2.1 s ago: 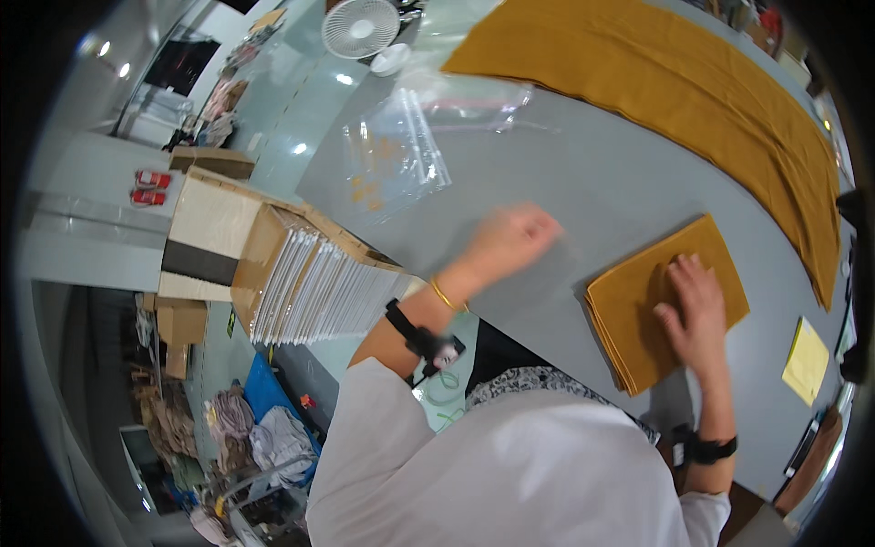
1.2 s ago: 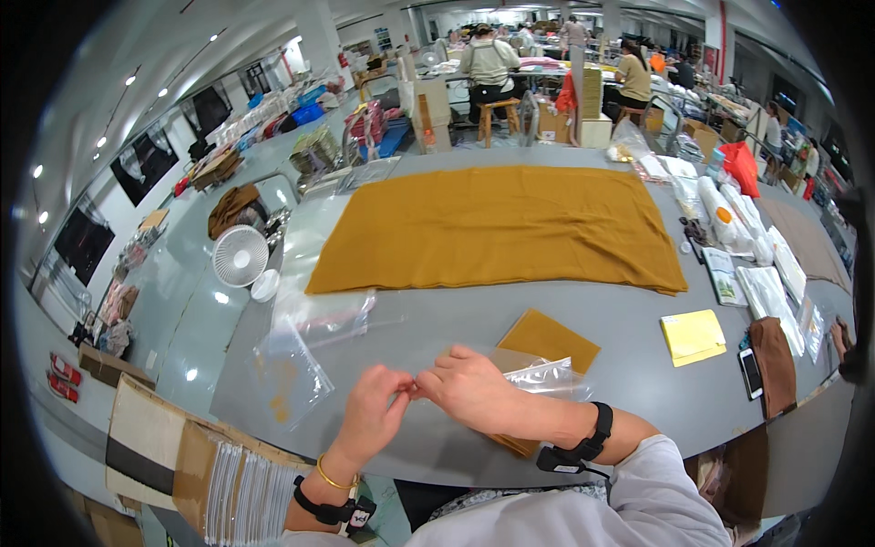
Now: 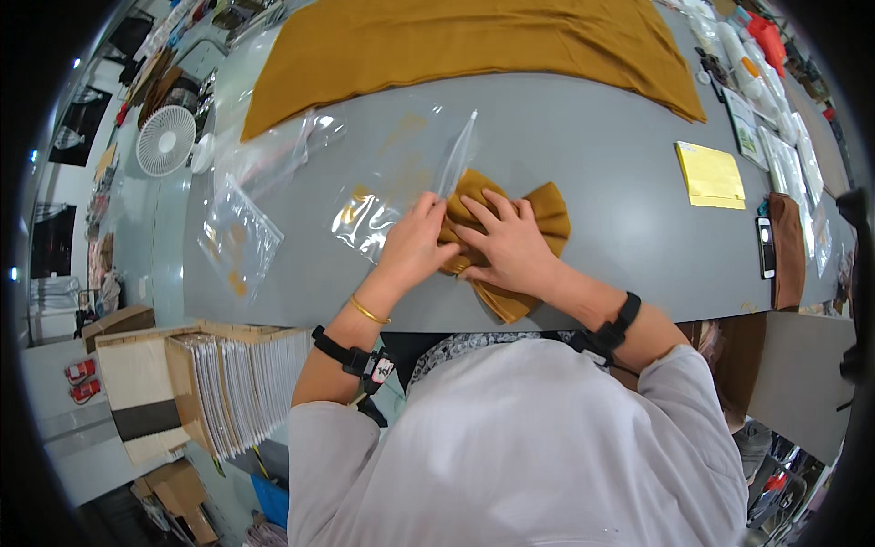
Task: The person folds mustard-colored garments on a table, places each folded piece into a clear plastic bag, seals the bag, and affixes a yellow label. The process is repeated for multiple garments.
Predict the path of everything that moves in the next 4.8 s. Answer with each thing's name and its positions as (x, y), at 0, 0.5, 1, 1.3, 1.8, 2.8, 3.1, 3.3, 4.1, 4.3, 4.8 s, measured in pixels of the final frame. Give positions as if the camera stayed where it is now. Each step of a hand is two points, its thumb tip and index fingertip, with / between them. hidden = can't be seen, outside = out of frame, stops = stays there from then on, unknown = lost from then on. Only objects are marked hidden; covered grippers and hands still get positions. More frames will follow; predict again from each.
mustard garment: (509, 243) (501, 248) (433, 213) (431, 184) (413, 165) (409, 194) (408, 198) (418, 192) (420, 210) (418, 188) (418, 188)
clear plastic zip bag: (403, 181) (422, 204) (425, 205) (427, 178) (414, 164) (413, 194) (410, 198) (420, 192) (419, 211) (417, 188) (417, 188)
yellow label backing sheet: (711, 176) (711, 176) (711, 176) (711, 176) (711, 176) (711, 176) (711, 176) (711, 176) (715, 175) (694, 174) (623, 221)
left hand: (455, 248)/(441, 213) (429, 243)/(439, 209) (499, 331)/(502, 288) (502, 302)/(475, 247) (485, 284)/(462, 231) (481, 129)/(485, 125) (481, 124)/(481, 123) (459, 103)/(460, 104) (424, 240)/(427, 206) (481, 184)/(486, 162) (598, 183)/(596, 178)
right hand: (475, 261)/(469, 223) (477, 255)/(469, 225) (472, 258)/(445, 216) (454, 235)/(437, 204) (430, 209)/(411, 184) (492, 131)/(503, 133) (480, 151)/(495, 155) (468, 259)/(485, 258) (677, 145)/(680, 138) (688, 150)/(694, 140) (625, 174)/(635, 168)

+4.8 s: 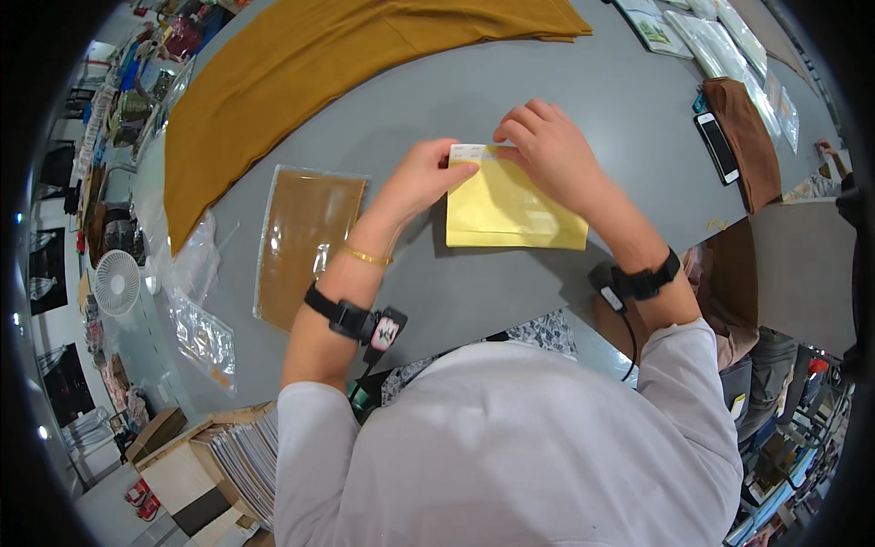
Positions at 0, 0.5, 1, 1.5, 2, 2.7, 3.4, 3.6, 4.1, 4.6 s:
mustard garment: (309, 249) (309, 249) (309, 249) (305, 264) (303, 258) (288, 346) (262, 438) (238, 475) (224, 505) (235, 463)
clear plastic zip bag: (309, 249) (309, 249) (309, 249) (305, 261) (302, 256) (289, 344) (264, 436) (239, 474) (225, 505) (237, 461)
yellow label backing sheet: (513, 205) (468, 246) (488, 220) (494, 220) (494, 220) (494, 220) (494, 220) (494, 220) (494, 220) (529, 234)
small white label: (500, 152) (435, 202) (442, 189) (365, 196) (370, 206) (324, 391) hidden hidden hidden hidden
left hand: (477, 170)/(477, 163) (415, 216)/(426, 203) (432, 195)/(441, 185) (374, 258)/(359, 232) (385, 249)/(374, 219) (327, 402)/(307, 393) (261, 461)/(247, 454) (239, 523)/(226, 519) outside (251, 506)/(251, 507)
right hand: (501, 148)/(509, 137) (439, 211)/(446, 195) (460, 190)/(460, 187) (368, 188)/(370, 184) (377, 201)/(381, 185) (367, 346)/(309, 322) (315, 456)/(283, 465) (321, 438)/(297, 438) (349, 347)/(345, 345) (493, 247)/(472, 204)

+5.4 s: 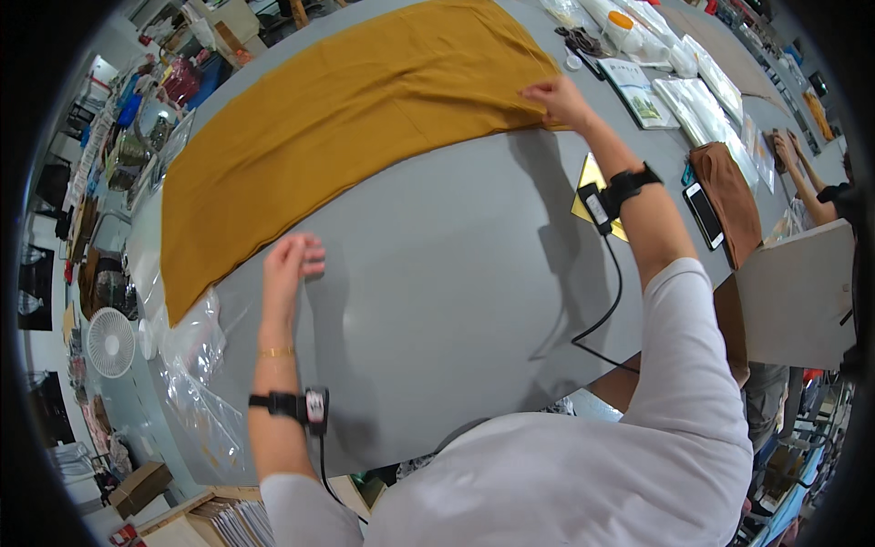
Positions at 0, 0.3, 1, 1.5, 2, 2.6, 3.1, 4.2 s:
mustard garment: (342, 109) (357, 98) (366, 91) (372, 152) (352, 327) (346, 298) (373, 340) (377, 397)
left hand: (295, 237)/(311, 242) (299, 167)/(331, 186) (296, 173)/(308, 182) (185, 292)/(195, 318) (161, 369)/(146, 359) (538, 317)/(533, 309) (411, 275)/(417, 261) (323, 403)/(304, 401)
right hand: (522, 85)/(519, 81) (530, 121)/(528, 112) (569, 41)/(571, 46) (580, 232)/(577, 225) (543, 210)/(560, 201) (555, 263)/(559, 268) (595, 329)/(610, 332) (478, 265)/(468, 263)

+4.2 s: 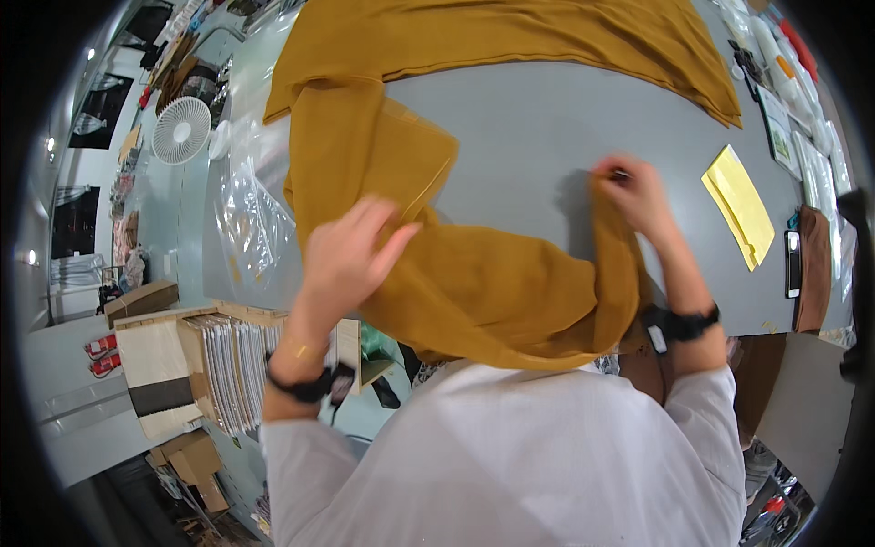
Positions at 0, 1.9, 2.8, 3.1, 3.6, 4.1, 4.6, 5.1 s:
mustard garment: (437, 273) (139, 126) (470, 220) (483, 227) (476, 204) (471, 167) (494, 175) (451, 203)

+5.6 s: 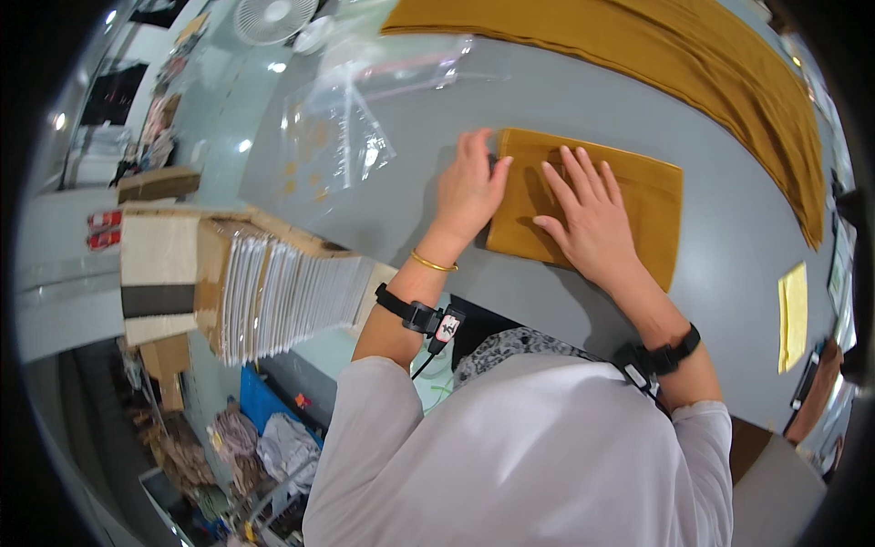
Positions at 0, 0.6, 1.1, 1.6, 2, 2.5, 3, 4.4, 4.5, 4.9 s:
mustard garment: (588, 205) (673, 225) (673, 225) (673, 225) (632, 232) (622, 278) (639, 280) (607, 212) (583, 164) (558, 143)
clear plastic zip bag: (335, 144) (353, 107) (567, 281) (463, 33) (555, 122) (574, 181) (575, 194) (581, 160) (568, 148) (562, 140)
left hand: (504, 159)/(485, 135) (350, 141)/(361, 124) (473, 264)/(480, 256) (397, 87)/(392, 67) (577, 205)/(574, 161) (577, 256)/(584, 247) (597, 226)/(598, 218) (560, 228)/(595, 187) (561, 226)/(600, 186) (541, 217)/(575, 183)
right hand: (542, 221)/(556, 165) (576, 236)/(568, 173) (613, 278)/(621, 275) (680, 236)/(709, 206) (579, 230)/(614, 189) (605, 265)/(612, 243) (608, 271)/(604, 258) (570, 201)/(577, 176) (557, 186)/(562, 151) (537, 188)/(528, 145)

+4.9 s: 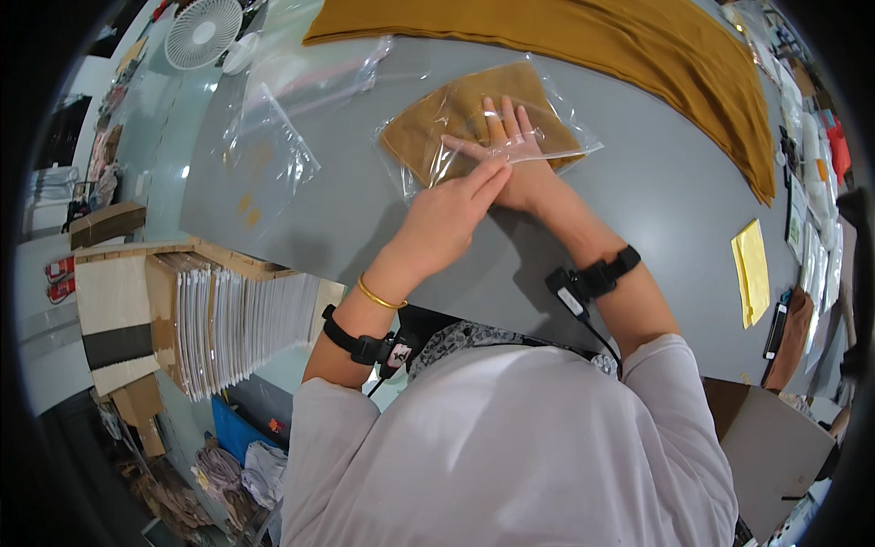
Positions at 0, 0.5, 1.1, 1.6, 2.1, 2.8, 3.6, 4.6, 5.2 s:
yellow label backing sheet: (751, 271) (751, 271) (751, 271) (751, 271) (751, 271) (684, 284) (669, 301) (623, 311) (623, 311)
mustard garment: (481, 134) (472, 150) (454, 179) (451, 178) (466, 198) (549, 146) (549, 146) (541, 195) (527, 192)
clear plastic zip bag: (485, 130) (477, 152) (458, 182) (452, 177) (464, 199) (551, 147) (551, 147) (542, 193) (528, 190)
small white label: hidden hidden hidden hidden hidden (680, 231) (638, 252) (642, 224) hidden
left hand: (470, 210)/(501, 171) (434, 196)/(448, 159) (440, 197)/(456, 154) (441, 299)/(439, 284) (428, 308)/(429, 298) (677, 235)/(675, 221) (637, 261)/(644, 259) (569, 226)/(582, 214) (579, 248)/(603, 236)
right hand: (465, 181)/(452, 140) (450, 217)/(428, 179) (456, 264)/(429, 241) (479, 275)/(474, 255) (608, 184)/(612, 179) (694, 231)/(706, 237) (651, 263)/(654, 258) (652, 223)/(650, 221) (614, 234)/(629, 224)

